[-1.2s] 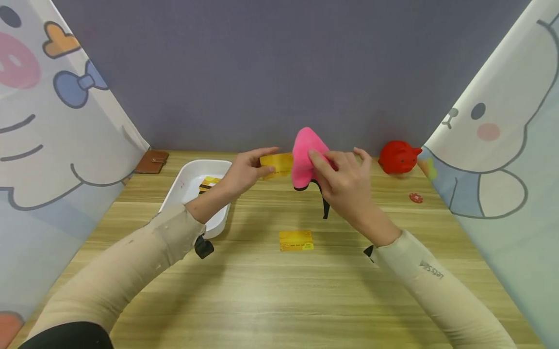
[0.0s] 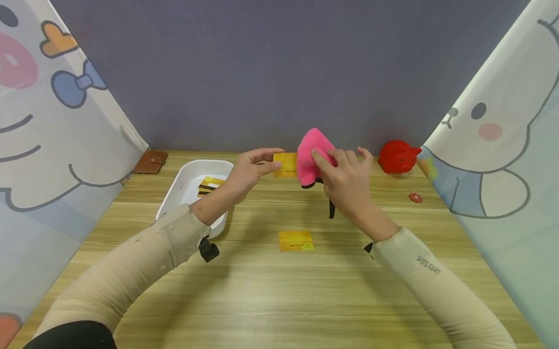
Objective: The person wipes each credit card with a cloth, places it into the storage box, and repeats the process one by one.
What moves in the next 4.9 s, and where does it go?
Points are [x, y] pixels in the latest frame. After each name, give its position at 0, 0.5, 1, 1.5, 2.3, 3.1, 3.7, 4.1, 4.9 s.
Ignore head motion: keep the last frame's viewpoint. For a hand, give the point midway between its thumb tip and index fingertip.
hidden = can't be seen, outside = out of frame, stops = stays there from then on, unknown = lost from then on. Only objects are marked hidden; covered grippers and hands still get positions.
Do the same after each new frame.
pink cloth with black trim: [313, 156] [308, 155] [302, 160] [308, 159] [321, 156] [320, 155] [320, 155] [320, 153] [302, 156]
yellow credit card: [287, 165] [282, 160] [284, 163] [285, 165] [277, 158] [280, 159] [273, 163] [280, 160] hidden
left hand: [281, 156] [273, 151] [286, 162] [279, 157] [260, 152] [268, 157] [265, 142] [266, 148] [283, 162]
right hand: [317, 156] [312, 157] [303, 163] [313, 161] [327, 157] [329, 154] [329, 154] [330, 152] [305, 159]

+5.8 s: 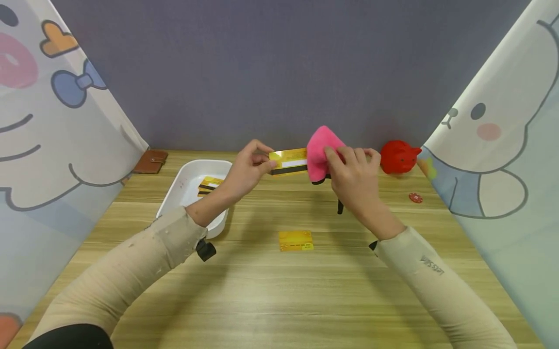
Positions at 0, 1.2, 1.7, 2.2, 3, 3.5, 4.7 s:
pink cloth with black trim: [321, 153] [308, 158] [321, 157] stops
yellow credit card: [288, 161] [287, 169] [257, 152] [211, 157] [216, 181] stops
left hand: [273, 157] [281, 163] [238, 144] [195, 146] [201, 173] [200, 167] [287, 245]
right hand: [332, 151] [315, 158] [331, 156] stops

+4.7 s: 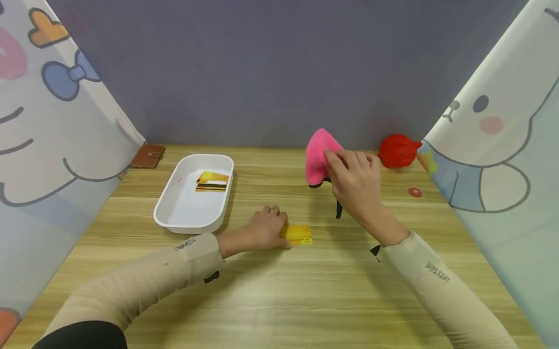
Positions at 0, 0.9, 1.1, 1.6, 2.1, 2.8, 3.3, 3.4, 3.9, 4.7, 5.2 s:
pink cloth with black trim: [321, 156] [319, 156] [323, 154] [315, 156] [303, 160] [326, 153] [302, 162] [300, 163] [320, 156] [328, 153] [328, 153]
yellow credit card: [296, 235] [296, 231] [292, 220] [284, 169] [285, 167] [286, 165] [287, 165] [287, 165] [289, 164] [277, 162] [278, 163]
left hand: [286, 241] [289, 233] [287, 217] [277, 163] [291, 161] [276, 157] [286, 162] [289, 165] [279, 159] [268, 161] [267, 161]
right hand: [330, 155] [328, 156] [332, 153] [323, 157] [305, 164] [335, 152] [308, 164] [304, 166] [329, 152] [338, 152] [338, 152]

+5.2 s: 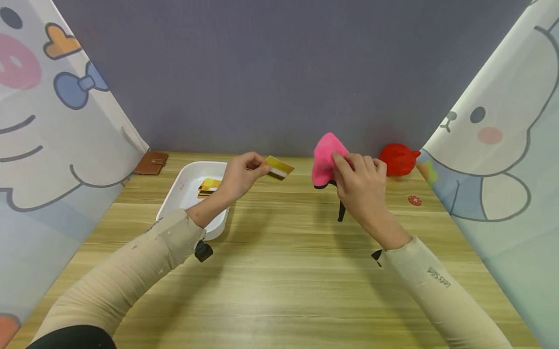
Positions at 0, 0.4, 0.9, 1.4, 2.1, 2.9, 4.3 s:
pink cloth with black trim: [328, 159] [325, 157] [304, 162] [315, 160] [317, 155] [309, 164] [330, 218]
yellow credit card: [279, 168] [283, 170] [285, 170] [292, 172] [288, 164] [287, 172] [214, 178]
left hand: [268, 167] [274, 160] [286, 165] [287, 167] [278, 159] [284, 166] [200, 170]
right hand: [337, 158] [333, 156] [312, 163] [322, 160] [327, 156] [313, 161] [329, 217]

